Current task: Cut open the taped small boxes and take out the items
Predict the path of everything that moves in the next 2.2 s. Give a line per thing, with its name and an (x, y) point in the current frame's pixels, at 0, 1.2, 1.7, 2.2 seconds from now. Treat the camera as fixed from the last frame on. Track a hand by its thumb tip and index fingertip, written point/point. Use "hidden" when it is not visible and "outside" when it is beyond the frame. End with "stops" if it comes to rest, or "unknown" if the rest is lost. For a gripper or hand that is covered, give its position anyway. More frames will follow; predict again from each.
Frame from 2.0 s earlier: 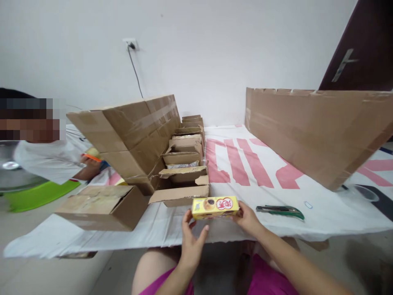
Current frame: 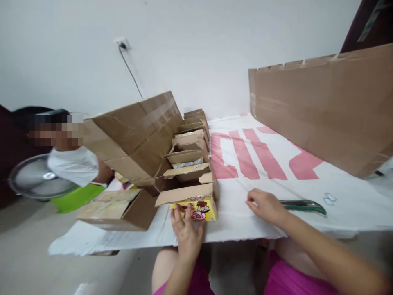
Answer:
yellow snack box: (195, 211) (194, 184) (193, 173) (193, 171)
open cardboard box with torn flaps: (187, 186) (192, 163) (191, 154) (192, 154)
open cardboard box with pale lining: (187, 161) (190, 150) (190, 143) (193, 142)
left hand: (201, 217)/(189, 205) (197, 193)/(187, 181) (197, 182)/(187, 171) (198, 179)/(187, 171)
right hand: (250, 199)/(250, 201) (229, 204)/(229, 205) stops

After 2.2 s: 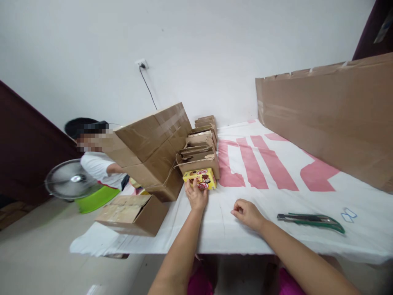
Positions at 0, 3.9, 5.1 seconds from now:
left hand: (205, 187)/(194, 179) (208, 153)/(209, 149) (209, 192)/(208, 188)

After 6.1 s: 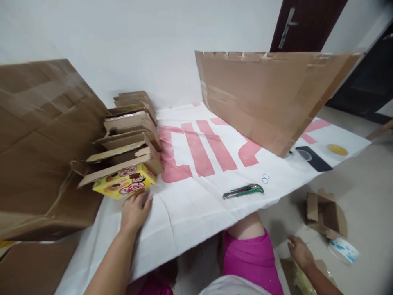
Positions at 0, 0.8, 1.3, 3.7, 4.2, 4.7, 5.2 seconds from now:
small taped cardboard box: (37, 266) (37, 266) (37, 266) (33, 287) (125, 223) (133, 218) (145, 209)
green utility knife: (244, 192) (244, 192) (244, 192) (244, 192) (244, 192) (239, 193) (224, 186)
left hand: (150, 197)/(148, 192) (149, 197)/(148, 193) (149, 198)/(148, 193) outside (68, 233)/(77, 219) (81, 236)/(83, 221) (104, 222)/(102, 208)
right hand: (290, 236)/(289, 239) (270, 177)/(267, 177) (267, 180)/(268, 180) (194, 226)/(194, 229) (194, 226)/(194, 230) (241, 188)/(240, 184) (226, 183)/(228, 184)

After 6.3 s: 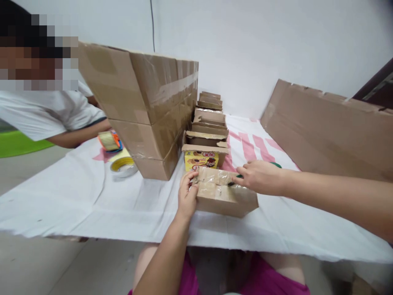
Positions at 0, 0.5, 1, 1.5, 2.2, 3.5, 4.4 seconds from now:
small taped cardboard box: (224, 193) (225, 193) (226, 193) (224, 194) (233, 200) stops
green utility knife: (252, 173) (268, 189) (290, 229) stops
left hand: (196, 184)/(197, 174) (196, 184)/(197, 174) (199, 184)/(198, 173) (198, 185)/(198, 174) (202, 189)/(205, 176) (210, 194)/(205, 180) (206, 191)/(204, 180)
right hand: (247, 180)/(238, 181) (280, 185)/(265, 184) unknown

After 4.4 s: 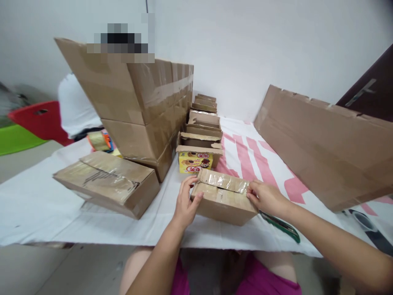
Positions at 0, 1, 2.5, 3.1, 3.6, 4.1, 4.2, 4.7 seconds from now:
small taped cardboard box: (224, 197) (229, 194) (228, 188) (230, 187) (231, 184) (224, 188) (209, 185) (200, 174)
red snack bag: hidden (226, 195) (223, 193) (221, 193) (288, 170) (270, 214) (263, 217) (237, 246)
left hand: (200, 191)/(198, 180) (203, 201)/(208, 202) (216, 213)/(201, 175) (214, 213)/(203, 178) (207, 198)/(200, 178) (194, 202)/(200, 193) (179, 199)/(184, 189) (202, 227)/(201, 226)
right hand: (250, 194)/(250, 196) (258, 190)/(262, 194) (232, 190)/(230, 186) (231, 194)/(228, 187) (287, 180)/(284, 177) (272, 214)/(266, 212) (266, 219)/(261, 211) (248, 263)/(243, 229)

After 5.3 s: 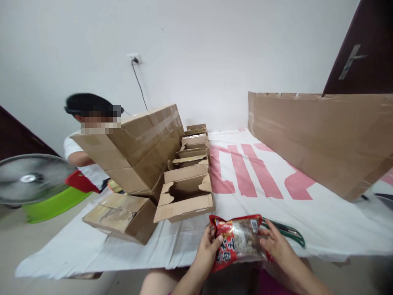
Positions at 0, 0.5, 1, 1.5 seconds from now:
red snack bag: (238, 239) (248, 179) (224, 232) (188, 220)
left hand: (224, 234)/(221, 222) (238, 181)/(231, 174) (217, 240)/(213, 227) (185, 235)/(179, 227)
right hand: (261, 239)/(258, 221) (263, 183)/(260, 180) (248, 240)/(244, 231) (241, 242)/(238, 244)

